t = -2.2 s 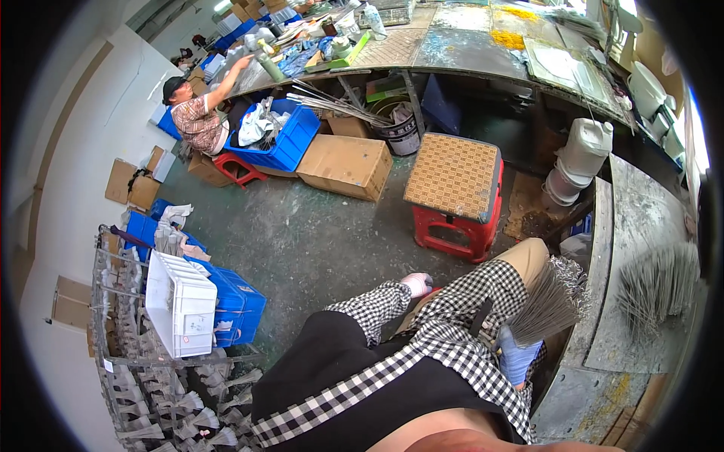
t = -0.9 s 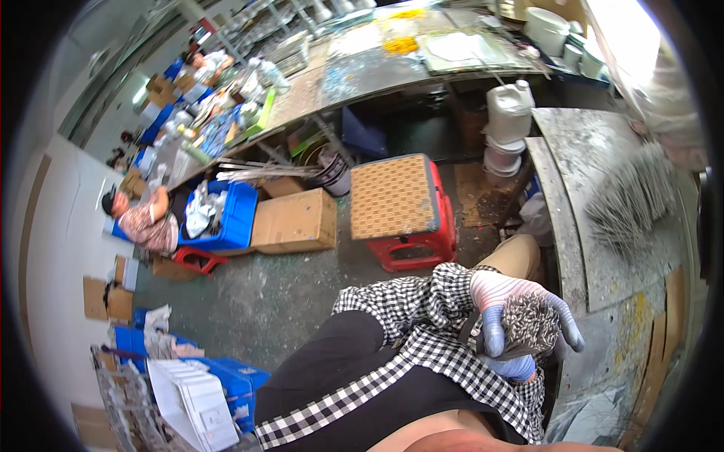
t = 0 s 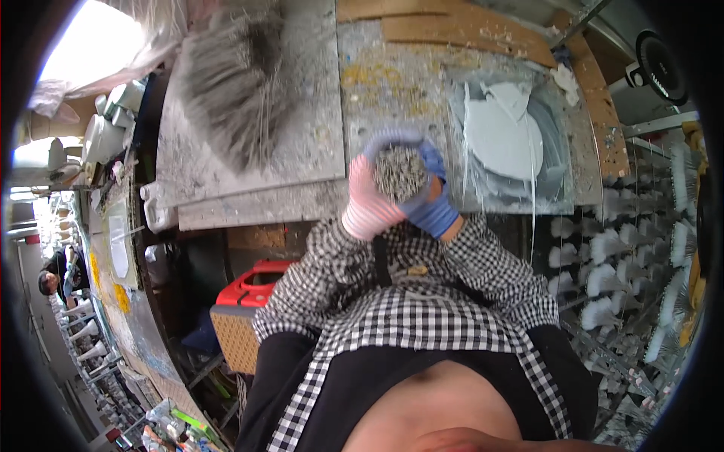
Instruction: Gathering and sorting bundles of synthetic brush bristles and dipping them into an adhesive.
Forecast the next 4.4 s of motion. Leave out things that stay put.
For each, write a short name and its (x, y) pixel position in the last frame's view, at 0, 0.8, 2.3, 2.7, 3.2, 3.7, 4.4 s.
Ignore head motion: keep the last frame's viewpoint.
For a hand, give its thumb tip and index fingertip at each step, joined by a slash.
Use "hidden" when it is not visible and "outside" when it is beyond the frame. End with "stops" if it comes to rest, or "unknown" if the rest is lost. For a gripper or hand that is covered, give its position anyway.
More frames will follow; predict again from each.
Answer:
bundle of grey bristles: (399, 174) hidden (375, 226) (384, 168) (393, 170) stops
left hand: (418, 167)/(406, 132) (426, 176)/(416, 148) (432, 214)/(434, 196) (418, 164)/(410, 147) (410, 163)/(396, 144) (407, 168)/(390, 149) (406, 166)/(388, 146)
right hand: (383, 188)/(394, 147) (329, 195)/(302, 151) (385, 225)/(381, 175) (375, 188)/(382, 165) (480, 221)/(495, 190) (521, 258)/(517, 250) (520, 275)/(522, 264)

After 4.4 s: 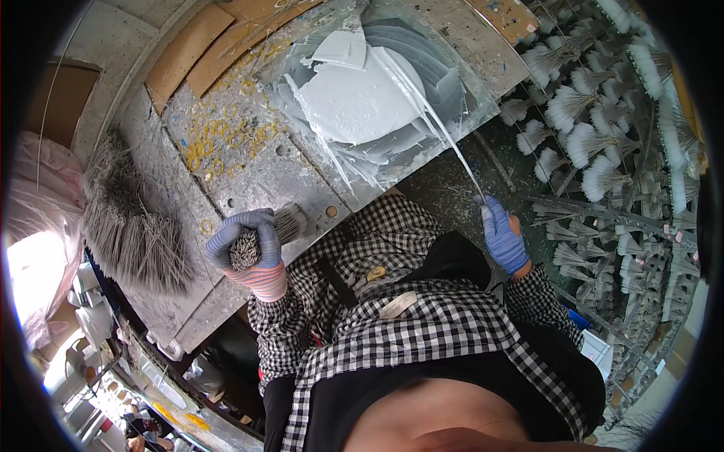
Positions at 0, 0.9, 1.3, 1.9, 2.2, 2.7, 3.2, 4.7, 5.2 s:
bundle of grey bristles: (258, 240) (257, 243) (256, 243) (261, 238) (250, 255) (241, 269) (256, 364) (269, 387) (256, 348)
long thin glue-coated stick: (440, 127) (388, 153) (378, 156) (428, 131) (420, 132) hidden hidden hidden hidden
left hand: (270, 222)/(232, 228) (271, 222)/(234, 228) (270, 222)/(232, 229) (271, 217)/(235, 225) (274, 246)/(240, 226) (236, 261)/(220, 268) (250, 364)/(234, 377) (258, 412)/(259, 415) (281, 420)/(254, 425)
right hand: (486, 211)/(482, 197) (458, 236)/(452, 223) (451, 233)/(446, 220) (478, 211)/(472, 198) (474, 198)/(478, 171) (275, 282)/(240, 263) (237, 343)/(228, 354) (314, 356)/(272, 356) (307, 342)/(284, 343)

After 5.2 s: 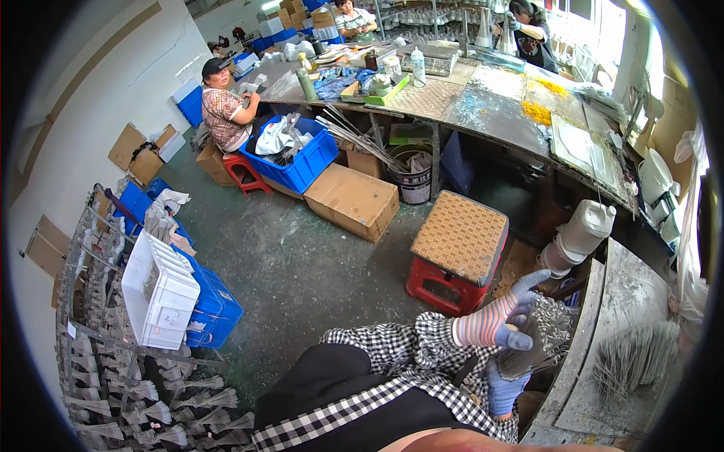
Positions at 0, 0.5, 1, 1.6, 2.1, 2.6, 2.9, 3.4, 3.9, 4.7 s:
bundle of grey bristles: (535, 337) (529, 344) (521, 353) (515, 359) (515, 357) (523, 350) stops
left hand: (529, 351)/(547, 275) (516, 355)/(541, 328) (508, 362)/(531, 332) (495, 365)/(511, 347) (505, 351)/(525, 337) (517, 345)/(537, 316) (511, 342)/(533, 316) (519, 340)/(534, 313) (514, 341)/(526, 319) (510, 343)/(520, 322)
right hand: (486, 363)/(507, 349) (479, 371)/(504, 350) (476, 372)/(499, 347) (470, 377)/(484, 355) (474, 373)/(493, 352) (484, 367)/(505, 348) (484, 365)/(509, 348) (489, 365)/(507, 349) stops

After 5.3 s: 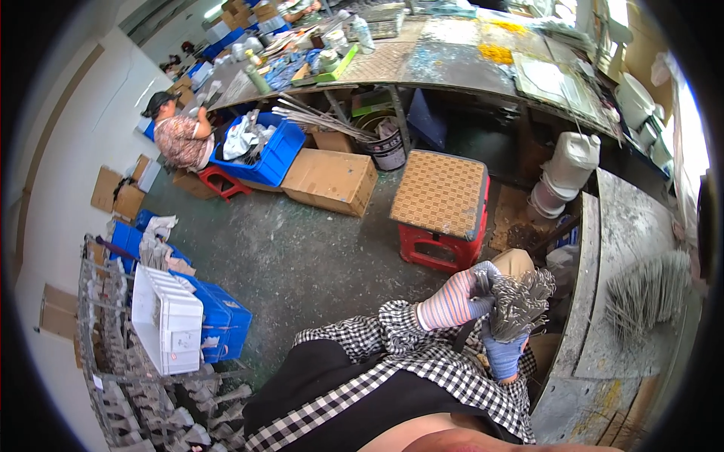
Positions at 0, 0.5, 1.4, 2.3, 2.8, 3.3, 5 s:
bundle of grey bristles: (519, 305) (522, 336) (536, 416) (551, 349) (541, 383) (522, 438) hidden
left hand: (498, 307)/(503, 287) (509, 350)/(553, 276) (551, 413)/(590, 387) (541, 328)/(554, 314) (536, 368)/(555, 356) (519, 446)/(575, 413) outside/(555, 443)
right hand: (484, 322)/(499, 304) (486, 343)/(513, 331) (496, 396)/(512, 393) (522, 347)/(539, 345) (515, 367)/(531, 365) (497, 420)/(514, 422) (573, 393)/(597, 371)

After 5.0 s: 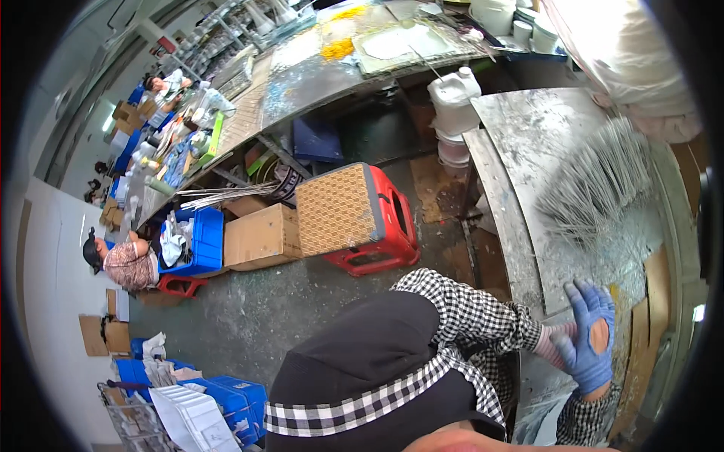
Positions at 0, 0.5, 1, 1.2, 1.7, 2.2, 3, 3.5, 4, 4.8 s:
bundle of grey bristles: hidden (590, 318) (560, 352) (550, 369) (577, 362) (584, 354) hidden hidden (577, 409) (553, 430)
left hand: (574, 372)/(591, 353) (587, 345)/(600, 316) (559, 391)/(606, 353) (550, 403)/(573, 392) (580, 373)/(583, 369) (581, 373)/(606, 361) (569, 386)/(578, 389) (558, 448)/(574, 443) (551, 428)/(583, 412) (541, 445)/(553, 443)
right hand: (567, 319)/(583, 287) (551, 368)/(601, 315) (511, 358)/(552, 316) (508, 385)/(549, 342) (557, 387)/(588, 378) (560, 344)/(585, 334) (558, 351)/(577, 341) (587, 327)/(608, 318) (423, 146)/(433, 107) (456, 151)/(476, 120)

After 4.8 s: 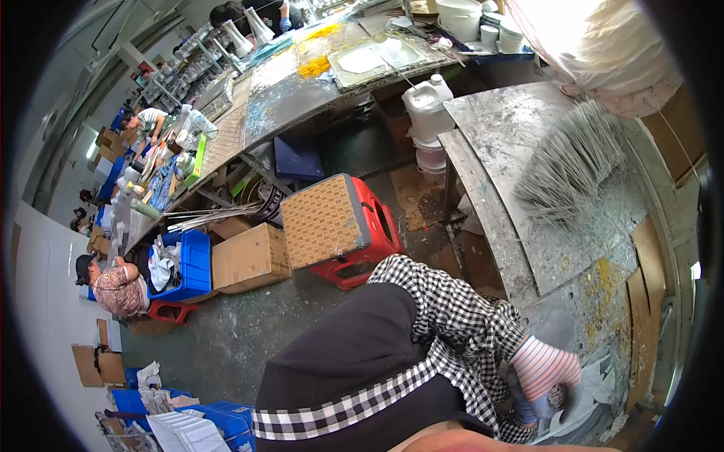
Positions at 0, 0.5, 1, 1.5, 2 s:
bundle of grey bristles: (553, 397) (570, 344) hidden hidden hidden
left hand: (545, 420)/(558, 417) (581, 354)/(592, 351) (559, 355)/(572, 355) (572, 398)/(581, 395) (584, 424)/(591, 420)
right hand: (413, 131)/(429, 100) (551, 315)/(574, 315) (551, 325)/(566, 312) (545, 348)/(562, 340) (556, 385)/(574, 374)

